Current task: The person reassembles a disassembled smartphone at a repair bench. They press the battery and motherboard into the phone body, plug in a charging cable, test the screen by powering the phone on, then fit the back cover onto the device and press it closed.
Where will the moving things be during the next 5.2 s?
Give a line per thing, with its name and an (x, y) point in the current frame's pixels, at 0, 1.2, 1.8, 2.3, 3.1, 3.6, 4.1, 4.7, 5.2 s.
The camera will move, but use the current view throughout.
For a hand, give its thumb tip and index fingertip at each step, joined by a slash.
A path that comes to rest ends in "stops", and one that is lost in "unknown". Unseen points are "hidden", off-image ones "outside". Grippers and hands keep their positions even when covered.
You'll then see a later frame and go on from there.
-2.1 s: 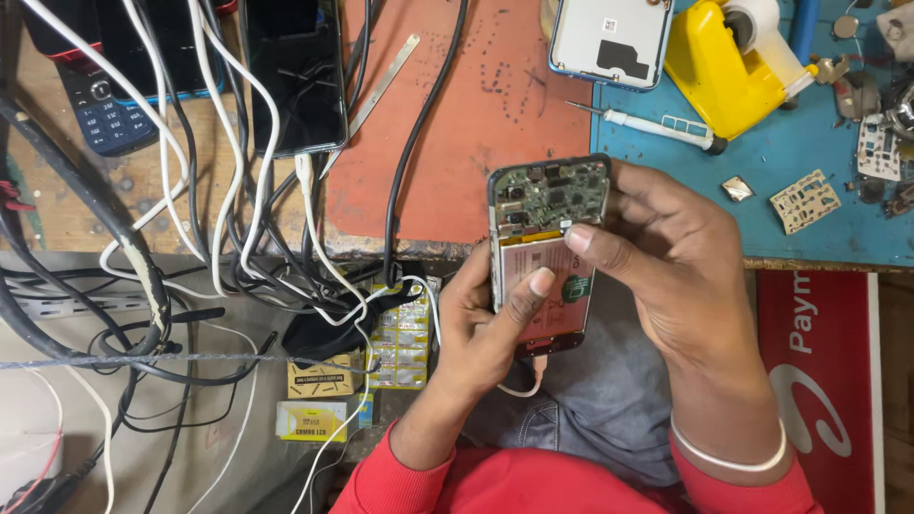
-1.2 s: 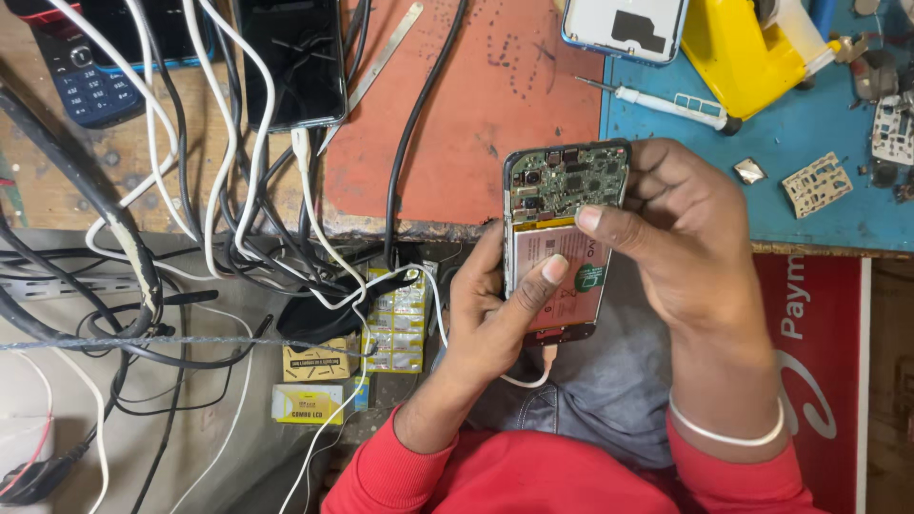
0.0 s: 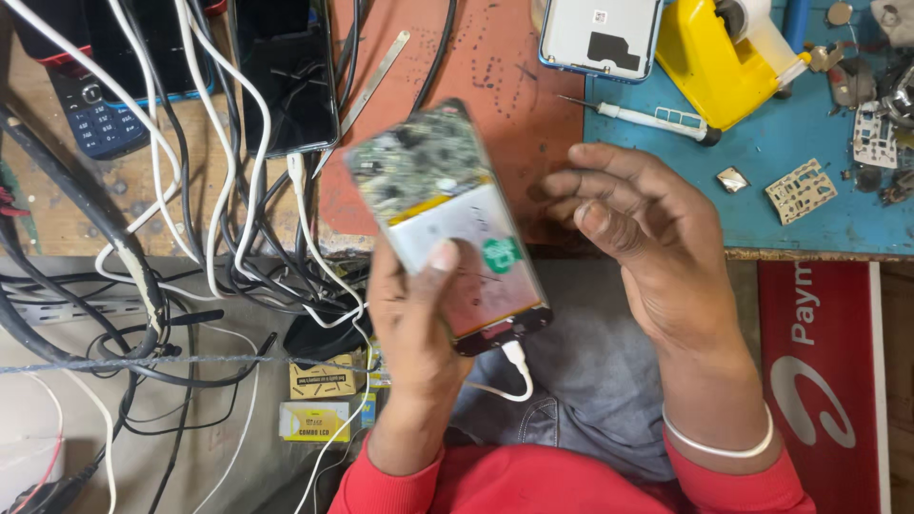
opened smartphone with exposed battery: (448, 231) (458, 190) (462, 198) (466, 204) (467, 201) (472, 204) (472, 203) (498, 210) (508, 217)
black plastic motherboard cover: hidden outside outside outside outside outside outside (484, 130) (545, 138)
left hand: (450, 251)/(436, 195) (360, 201)/(443, 144) (358, 205)/(440, 152) (360, 209)/(440, 156) (355, 205)/(441, 155) (365, 204)/(449, 155) (372, 197)/(450, 151) (440, 198)/(483, 165) (449, 197)/(493, 173)
right hand: (585, 215)/(580, 157) (580, 210)/(580, 172) (588, 251)/(591, 225) (672, 232)/(633, 218) (653, 9)/outside outside outside (551, 111)/(549, 83) (573, 97)/(559, 81)

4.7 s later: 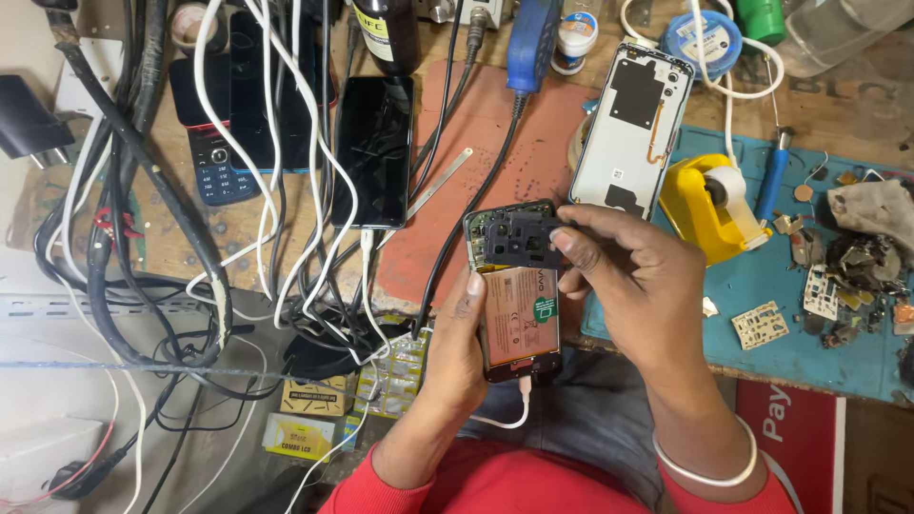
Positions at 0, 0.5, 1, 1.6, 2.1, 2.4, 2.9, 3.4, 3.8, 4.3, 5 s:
opened smartphone with exposed battery: (517, 293) (525, 301) (497, 326) (527, 341) (529, 344) (534, 341) (506, 336) (506, 330) (508, 333) (517, 340) (521, 341)
black plastic motherboard cover: (520, 238) (567, 257) (560, 278) hidden hidden hidden hidden hidden hidden hidden (552, 267)
left hand: (473, 277)/(510, 252) (480, 278)/(518, 261) (453, 306)/(482, 307) (495, 332)/(514, 314) (493, 323)/(507, 328) (503, 323)/(518, 319) (464, 308)/(496, 307) (463, 306)/(487, 251) (472, 309)/(490, 259) (484, 315)/(502, 267) (483, 311)/(505, 267)
right hand: (573, 231)/(574, 206) (592, 226)/(583, 209) (587, 260)/(604, 229) (533, 303)/(531, 279) (524, 320)/(534, 276) (521, 315)/(540, 274) (524, 314)/(552, 245) (529, 305)/(542, 258) (553, 289)/(551, 257) (528, 286)/(562, 274) (525, 293)/(569, 274)

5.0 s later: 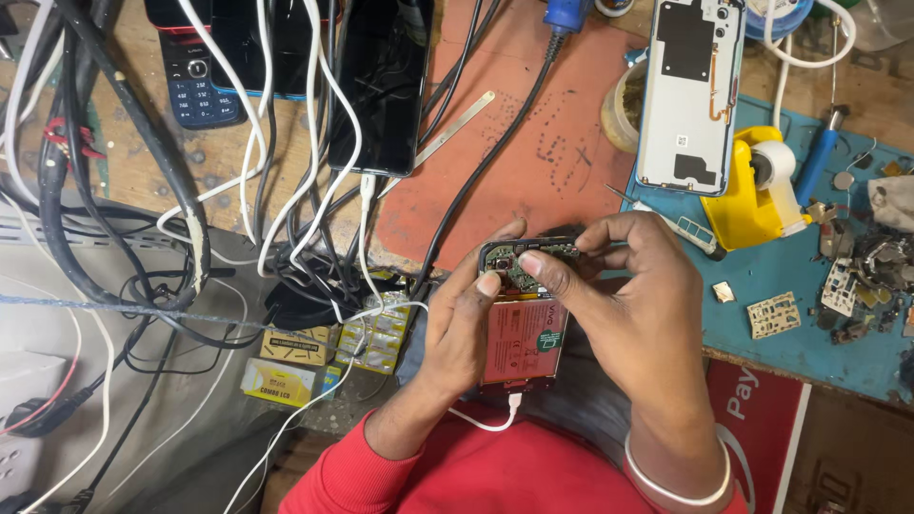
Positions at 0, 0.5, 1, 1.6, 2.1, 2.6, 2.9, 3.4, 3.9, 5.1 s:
opened smartphone with exposed battery: (526, 311) (528, 314) (523, 318) (525, 319) (522, 320) (513, 322) (513, 318) (516, 329) (518, 297) (500, 273)
black plastic motherboard cover: (564, 233) (564, 233) (564, 233) (564, 233) (564, 233) (564, 233) (564, 233) (564, 233) hidden (612, 229)
left hand: (488, 277)/(514, 230) (486, 283)/(521, 243) (482, 280)/(522, 261) (483, 282)/(519, 271) (478, 283)/(519, 268) (498, 303)/(512, 280) (501, 306)/(503, 288) (500, 316)/(512, 291) (509, 306)/(509, 250) (474, 244)/(483, 221)
right hand: (537, 261)/(585, 244) (539, 261)/(588, 247) (533, 268)/(584, 254) (539, 272)/(596, 248) (562, 277)/(559, 251) (554, 304)/(548, 266) (548, 311)/(549, 277) (545, 322)/(544, 295) (575, 278)/(583, 249) (613, 238)/(656, 212)

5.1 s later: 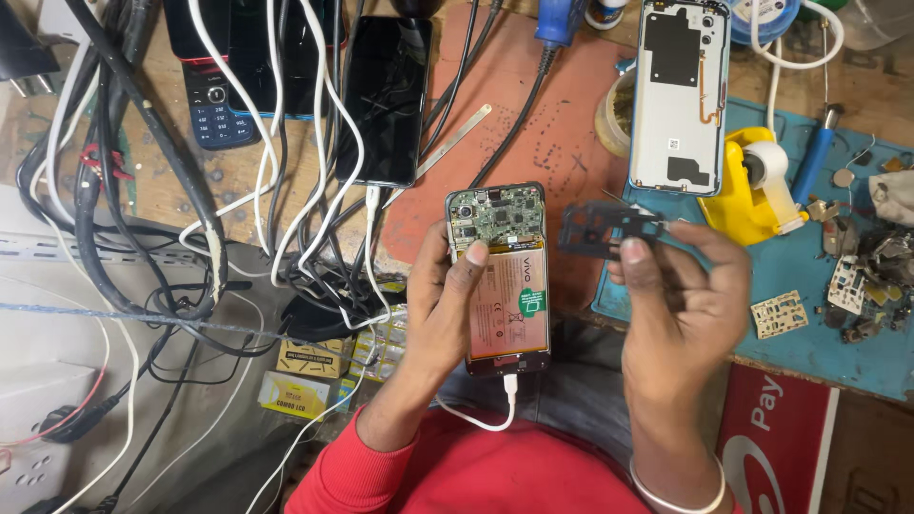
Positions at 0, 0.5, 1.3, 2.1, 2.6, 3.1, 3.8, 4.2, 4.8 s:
opened smartphone with exposed battery: (503, 278) (507, 300) (508, 300) (508, 307) (506, 309) (507, 317) (533, 330) (530, 331) (515, 297)
black plastic motherboard cover: (610, 231) (565, 225) (511, 248) (510, 258) (506, 259) (511, 269) (544, 281) (541, 281) (496, 229)
left hand: (476, 250)/(485, 229) (479, 246)/(491, 256) (464, 249)/(497, 231) (460, 254)/(495, 237) (458, 255)/(491, 236) (500, 294)/(505, 245) (519, 316)/(534, 264) (509, 300)/(528, 267) (478, 260)/(489, 233)
right hand: (611, 240)/(653, 214) (591, 246)/(631, 207) (533, 263)/(565, 230) (548, 259)/(554, 228) (547, 276)/(543, 249) (545, 285)/(543, 257) (561, 268)/(558, 256) (558, 266)/(555, 254) (560, 348)/(554, 309)

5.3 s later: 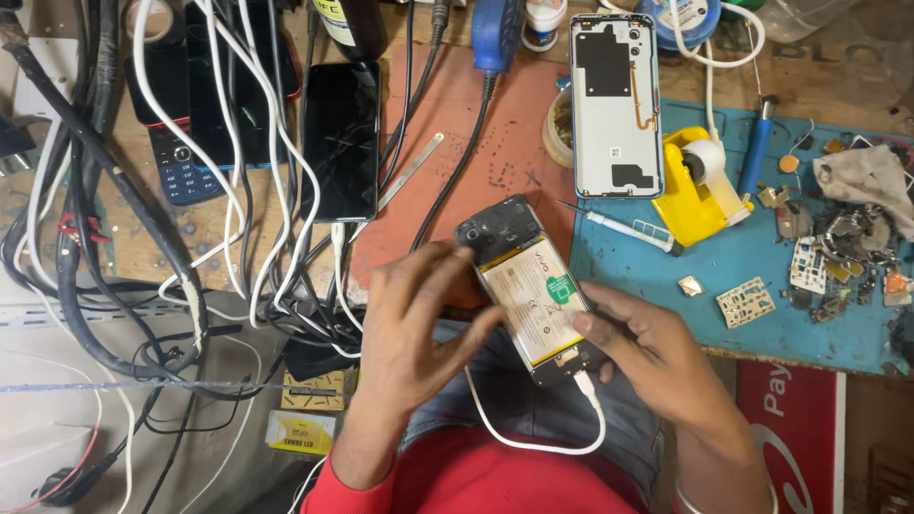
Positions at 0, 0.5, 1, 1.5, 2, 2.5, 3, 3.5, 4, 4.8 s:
opened smartphone with exposed battery: (531, 290) (523, 275) stops
white precision screwdriver: (626, 230) (626, 230) (639, 248) (687, 243) (802, 167) (761, 80) (758, 83) (594, 208) (559, 217) (545, 228)
left hand: (497, 314)/(455, 247) (522, 338)/(484, 245) (528, 336)/(486, 242) (529, 336)/(486, 242) (528, 335)/(486, 242) (527, 333)/(486, 244) (528, 336)/(486, 242) (528, 337)/(488, 245) stops
right hand: (578, 324)/(573, 289) (586, 279)/(605, 265) (655, 262)/(670, 247) (703, 251)/(762, 216) (705, 194)/(837, 155) (725, 117)/(847, 69) (707, 128)/(837, 80) (588, 215)/(683, 169) (543, 240)/(612, 186) (538, 245)/(588, 194)

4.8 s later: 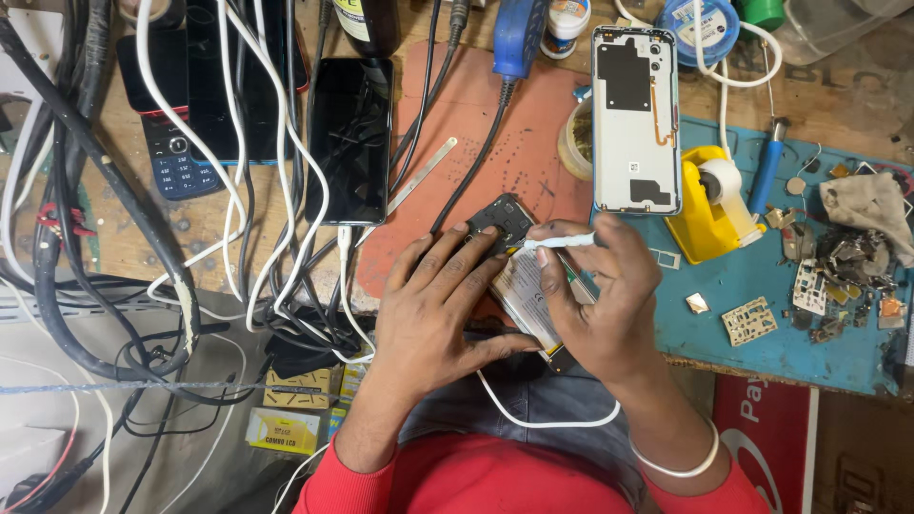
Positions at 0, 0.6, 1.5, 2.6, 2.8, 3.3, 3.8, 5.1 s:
white precision screwdriver: (563, 243) (533, 229) (540, 230) (526, 221) (531, 227) (619, 205) (803, 170) (776, 188)
left hand: (533, 346)/(496, 258) (525, 349)/(499, 247) (506, 350)/(501, 247) (506, 350)/(498, 249) (508, 351)/(500, 248) (509, 349)/(503, 249) (508, 351)/(501, 256) (504, 342)/(443, 193)
right hand: (548, 257)/(607, 210) (522, 249)/(562, 201) (523, 247)/(560, 190) (511, 248)/(553, 193) (515, 245)/(556, 188) (605, 225)/(705, 165) (790, 209)/(814, 178) (542, 354)/(604, 282)

